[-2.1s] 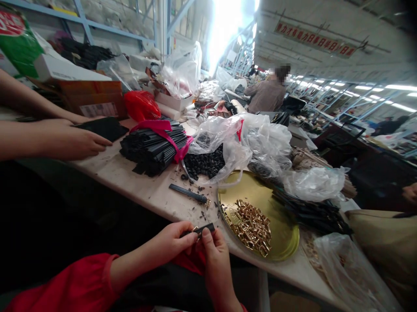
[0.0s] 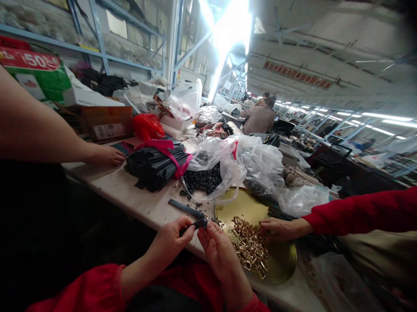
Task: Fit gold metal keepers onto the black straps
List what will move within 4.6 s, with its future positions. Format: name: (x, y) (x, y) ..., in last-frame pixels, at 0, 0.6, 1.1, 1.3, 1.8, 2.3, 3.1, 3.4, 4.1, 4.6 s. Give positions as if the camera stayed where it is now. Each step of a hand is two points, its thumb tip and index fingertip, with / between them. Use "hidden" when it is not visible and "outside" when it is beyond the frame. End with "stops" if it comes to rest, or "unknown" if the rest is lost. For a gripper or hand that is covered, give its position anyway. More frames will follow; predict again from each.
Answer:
black strap: (194, 226) (200, 231) (198, 231) (199, 240) (197, 249) (197, 257) (197, 229) (195, 224) (194, 222) (187, 203)
gold metal keeper: (206, 220) (200, 226) (194, 230) (194, 235) hidden hidden hidden hidden hidden hidden
left hand: (194, 227)/(194, 233) (198, 232)/(195, 242) (193, 236)/(201, 229) (194, 237)/(194, 230) (201, 252)/(200, 252) (199, 260)/(199, 257) (193, 228)/(186, 238) (192, 226)/(186, 232) (192, 227)/(190, 234) (154, 169)/(158, 168)
right hand: (208, 224)/(209, 225) (207, 233)/(208, 226) (203, 230)/(198, 231) (207, 232)/(200, 233) (205, 241)/(207, 252) (202, 257)/(200, 260) (199, 229)/(197, 232) (199, 222)/(197, 224) (197, 221)/(193, 220) (194, 211)/(191, 203)

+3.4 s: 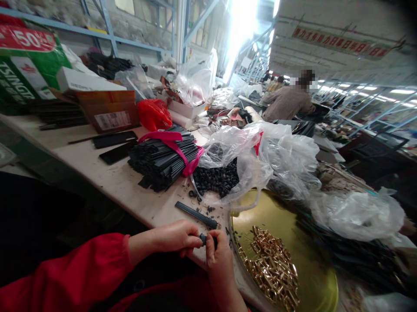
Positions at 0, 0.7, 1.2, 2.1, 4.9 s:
black strap: (205, 239) (203, 236) (195, 208) hidden hidden
black strap: hidden hidden hidden (185, 232) (185, 252)
left hand: (200, 244)/(193, 252) (201, 242)/(198, 251) (154, 169)/(159, 167) (193, 213)/(196, 217) (222, 268)/(213, 250)
right hand: (209, 236)/(207, 238) (207, 235)/(203, 232) (203, 218)/(200, 208) (214, 197)/(211, 198) (269, 279)/(246, 262)

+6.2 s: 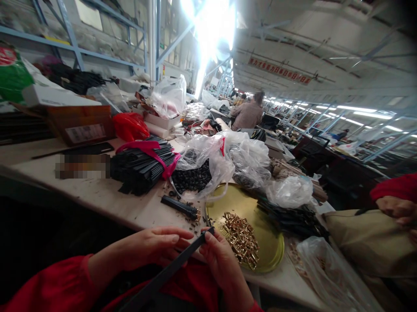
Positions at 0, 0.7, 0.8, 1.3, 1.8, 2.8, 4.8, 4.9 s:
black strap: (175, 266) (174, 200) (174, 201) (179, 212) (190, 228) (189, 215) hidden (200, 232)
gold metal keeper: hidden hidden hidden hidden hidden (195, 221) (210, 234) (209, 235)
left hand: (185, 246)/(195, 242) (176, 201)/(174, 209) (176, 202)/(175, 210) (183, 218)/(183, 221) (191, 236)/(190, 239) (198, 219)/(196, 224) unknown
right hand: (206, 233)/(204, 231) (195, 187)/(194, 187) (195, 190)/(195, 186) (234, 216)/(233, 218) (223, 210)/(225, 210) (197, 218)/(194, 220) (215, 238)/(207, 241) (213, 239)/(205, 243)

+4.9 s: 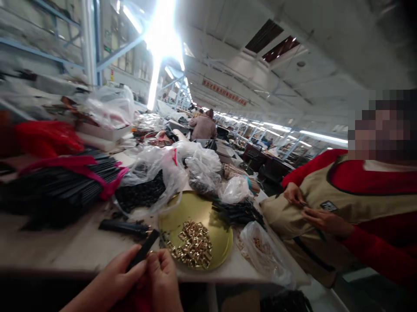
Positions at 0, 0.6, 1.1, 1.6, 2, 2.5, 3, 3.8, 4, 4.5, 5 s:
black strap: (142, 253) (125, 254) (135, 257) (136, 267) (130, 278) (133, 269) (138, 265) (134, 274) (130, 270) (125, 237) (123, 235)
gold metal keeper: (152, 253) (143, 245) (146, 247) (146, 256) (138, 271) (136, 265) (133, 270) (124, 280) (123, 270) hidden hidden
left hand: (154, 261)/(148, 264) (124, 261)/(124, 275) (132, 261)/(129, 277) (128, 272)/(128, 287) (123, 281)/(128, 293) (130, 280)/(132, 286) (133, 278)/(131, 286) (124, 290)/(119, 304) (126, 275)/(117, 293) (125, 241)/(122, 252) (124, 234)/(121, 244)
right hand: (154, 256)/(149, 264) (142, 254)/(147, 248) (145, 249)/(146, 250) (147, 255)/(141, 254) (140, 267)/(138, 257) (142, 264)/(141, 256) (140, 267)/(138, 271) (128, 282)/(127, 279) (125, 273)/(126, 273) (150, 212)/(146, 213) (150, 207)/(149, 205)

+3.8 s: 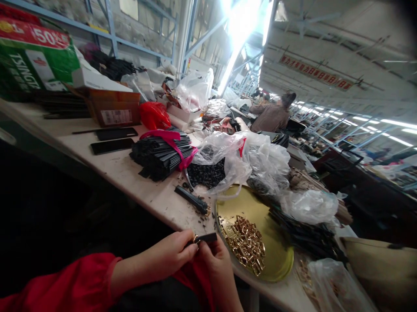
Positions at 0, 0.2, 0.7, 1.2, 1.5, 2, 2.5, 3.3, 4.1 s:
black strap: (203, 238) (201, 234) (194, 203) (194, 201) (188, 203) (200, 213) (200, 224) (196, 251) (198, 258)
left hand: (197, 247)/(193, 255) (198, 236)/(192, 245) (195, 207)/(192, 214) (195, 202)/(191, 208) (193, 203)/(190, 209) (202, 215)/(201, 222) (195, 226)/(198, 219) (198, 255)/(198, 252) (194, 263)/(199, 259)
right hand: (199, 242)/(197, 239) (198, 234)/(197, 234) (213, 191)/(209, 190) (210, 185)/(209, 184) (207, 189)/(207, 187) (208, 211)/(208, 211) (211, 221)/(202, 223) (203, 244)/(206, 251) (201, 257)/(198, 258)

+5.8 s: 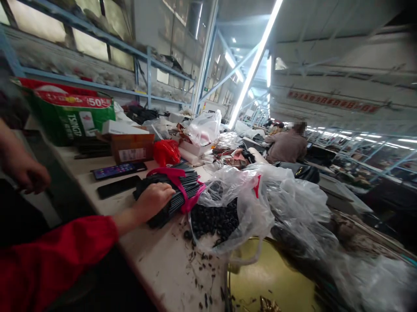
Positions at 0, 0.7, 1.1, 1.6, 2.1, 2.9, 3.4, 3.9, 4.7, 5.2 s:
black strap: hidden hidden outside (168, 296) (188, 271) outside outside outside outside outside
small black loop: hidden hidden hidden hidden (212, 263) outside hidden hidden hidden hidden
right hand: (291, 251)/(291, 242) outside/(239, 298) (182, 279)/(180, 292) (223, 243)/(219, 245) (212, 258)/(212, 268) outside outside outside outside outside

